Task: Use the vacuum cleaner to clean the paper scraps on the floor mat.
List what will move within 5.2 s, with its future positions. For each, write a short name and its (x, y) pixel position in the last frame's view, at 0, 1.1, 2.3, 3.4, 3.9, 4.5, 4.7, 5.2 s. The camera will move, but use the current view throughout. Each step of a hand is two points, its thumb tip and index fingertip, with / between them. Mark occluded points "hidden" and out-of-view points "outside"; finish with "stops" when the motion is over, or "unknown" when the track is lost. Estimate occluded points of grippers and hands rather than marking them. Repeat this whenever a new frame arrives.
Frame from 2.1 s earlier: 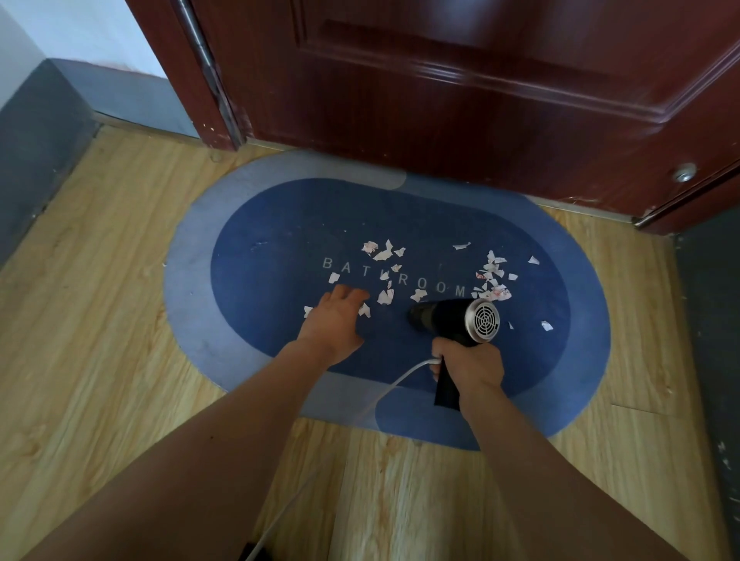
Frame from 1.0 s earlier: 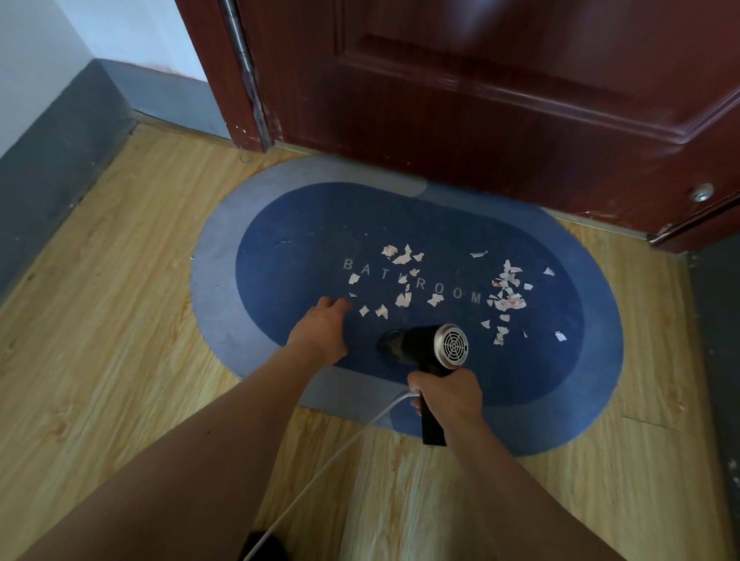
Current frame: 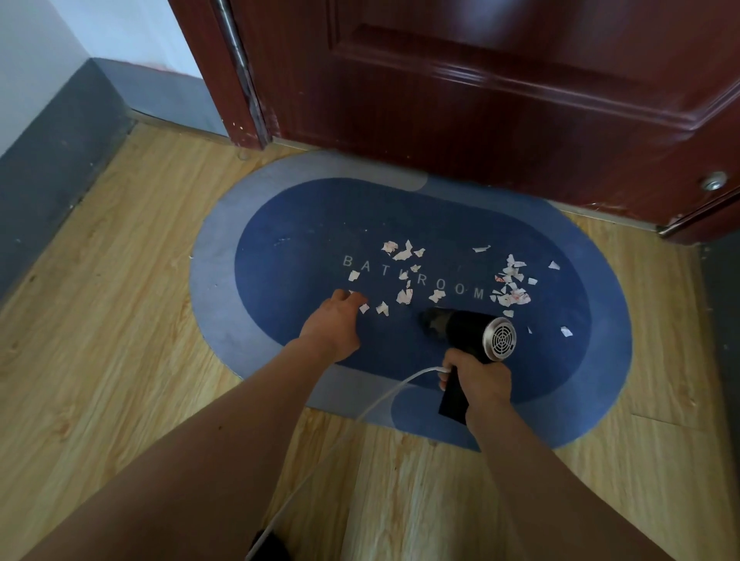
black handheld vacuum cleaner: (468, 333) (449, 307) (442, 313) (394, 293) (390, 276) (397, 270) (396, 271) (405, 276)
left hand: (355, 333)/(363, 292) (356, 329)/(363, 289) (353, 336)/(360, 296) (325, 326)/(326, 295) (325, 311)/(326, 277) (330, 305)/(330, 271) stops
right hand: (443, 367)/(449, 371) (424, 339)/(427, 339) (422, 349)/(427, 345) (383, 329)/(388, 324) (375, 308)/(380, 309) (382, 301)/(386, 299) (379, 303)/(387, 299) (387, 307)/(392, 306)

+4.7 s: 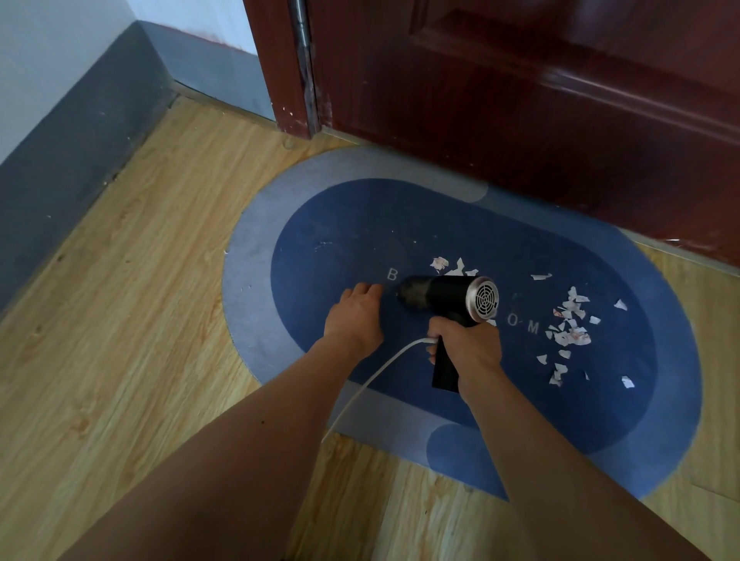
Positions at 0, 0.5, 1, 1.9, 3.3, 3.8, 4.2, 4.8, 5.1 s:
black handheld vacuum cleaner: (451, 298) (462, 306) (485, 303) (550, 357) (509, 333) (438, 330) (404, 329) (395, 311) (390, 278)
left hand: (374, 325)/(378, 287) (374, 328)/(376, 291) (385, 321)/(389, 282) (431, 341)/(441, 295) (409, 340)/(419, 298) (348, 335)/(347, 295) (337, 348)/(338, 305) (330, 330)/(328, 285) (321, 315)/(321, 269)
right hand: (429, 332)/(436, 327) (438, 339)/(442, 336) (457, 330)/(463, 331) (518, 384)/(518, 392) (482, 367)/(486, 368) (420, 371)/(424, 367) (388, 370)/(394, 369) (378, 352)/(383, 351) (372, 316)/(375, 314)

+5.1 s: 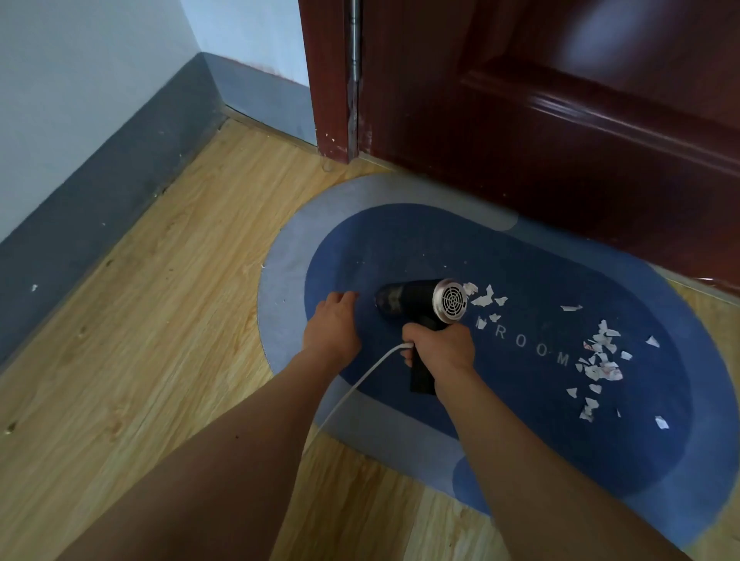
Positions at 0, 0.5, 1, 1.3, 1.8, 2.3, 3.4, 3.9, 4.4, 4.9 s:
black handheld vacuum cleaner: (424, 301) (405, 261) (378, 258) (355, 251) (327, 261) (294, 284) (362, 254) (358, 253) (369, 252) (436, 243)
left hand: (352, 333)/(354, 288) (337, 308)/(332, 266) (305, 302)/(292, 263) (299, 308)/(287, 276) (279, 316)/(267, 279) (268, 329)/(255, 296) (309, 304)/(296, 271) (308, 307)/(297, 274) (308, 307)/(301, 274) (344, 300)/(335, 263)
right hand: (405, 338)/(408, 336) (386, 295)/(389, 294) (363, 295)/(364, 297) (344, 284)/(351, 287) (324, 294)/(336, 294) (302, 321)/(316, 318) (359, 288)/(364, 292) (353, 287)/(357, 287) (359, 286)/(363, 291) (429, 278)/(431, 284)

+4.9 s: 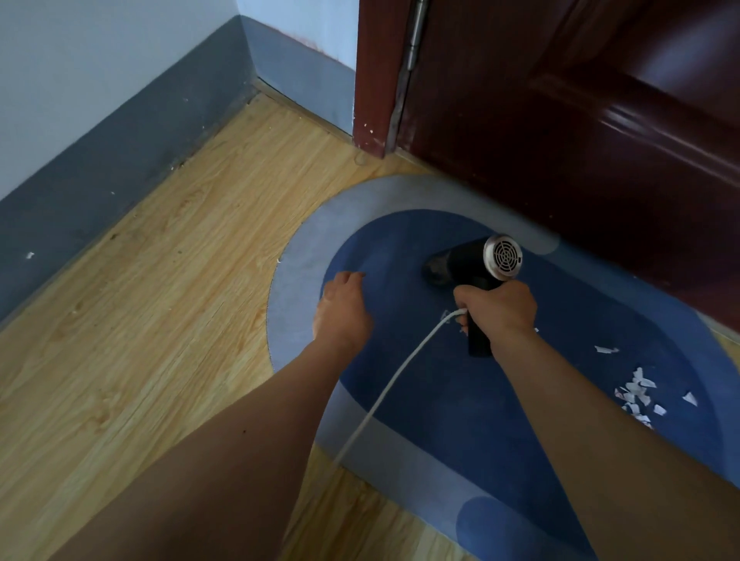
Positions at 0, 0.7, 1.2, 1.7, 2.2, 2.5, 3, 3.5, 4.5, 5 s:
black handheld vacuum cleaner: (475, 264) (554, 281) (580, 309) (587, 316) (573, 317) (573, 332) (603, 372) (604, 370) (596, 340) (584, 348)
left hand: (363, 310)/(358, 268) (405, 313)/(406, 274) (433, 331)/(435, 300) (446, 340)/(451, 308) (460, 348)/(467, 312) (463, 351)/(471, 316) (481, 370)/(489, 332) stops
right hand: (461, 301)/(463, 308) (537, 315)/(542, 320) (561, 347)/(564, 348) (564, 358)/(562, 356) (551, 355)/(555, 358) (561, 375)/(561, 376) (578, 411)/(583, 416) (576, 399)/(580, 407) (570, 373)/(568, 375) (562, 388)/(564, 388)

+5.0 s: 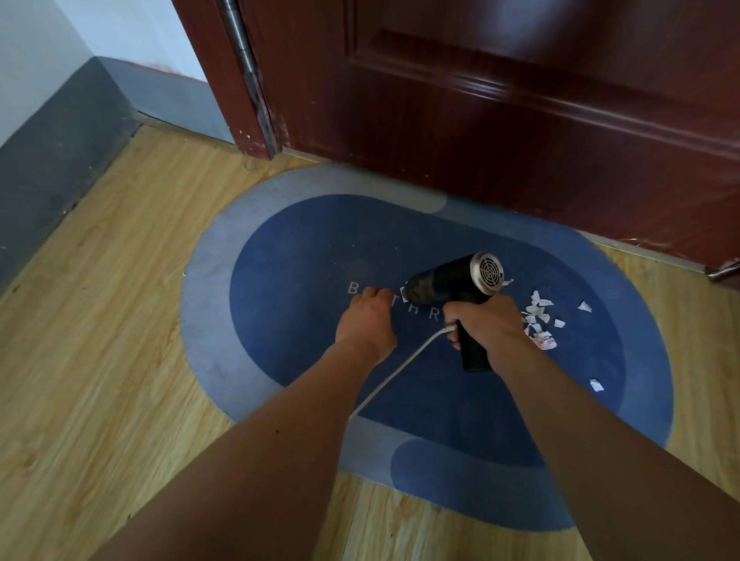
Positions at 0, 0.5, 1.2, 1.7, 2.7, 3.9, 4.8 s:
black handheld vacuum cleaner: (458, 281) (466, 288) (462, 296) (454, 306) (454, 318) (439, 320) (432, 328)
left hand: (383, 329)/(389, 293) (386, 335)/(389, 293) (379, 329)/(381, 309) (373, 327)/(375, 305) (364, 332)/(368, 304) (340, 341)/(346, 324) (348, 336)/(352, 322)
right hand: (448, 321)/(450, 321) (451, 326)/(453, 329) (455, 340)/(456, 337) (452, 352)/(448, 348) (456, 365)/(449, 362) (445, 368)/(438, 369) (437, 376)/(431, 368)

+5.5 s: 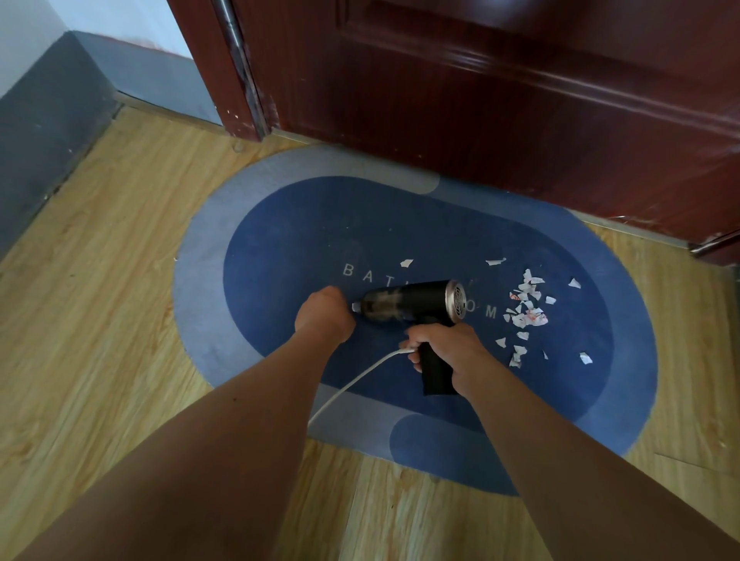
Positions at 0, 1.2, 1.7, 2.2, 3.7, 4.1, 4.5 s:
black handheld vacuum cleaner: (422, 303) (473, 262) (527, 302) (569, 336) (613, 370) (639, 366) (617, 359)
left hand: (337, 314)/(339, 309) (375, 302)/(386, 278) (415, 315)/(428, 286) (447, 326)/(463, 300) (469, 330)/(486, 303) (475, 337)/(490, 312) (482, 341)/(495, 317)
right hand: (410, 348)/(409, 342) (477, 298)/(481, 299) (522, 342)/(534, 341) (571, 377)/(584, 369) (622, 427)/(619, 416) (629, 409)/(628, 406) (612, 402)/(615, 395)

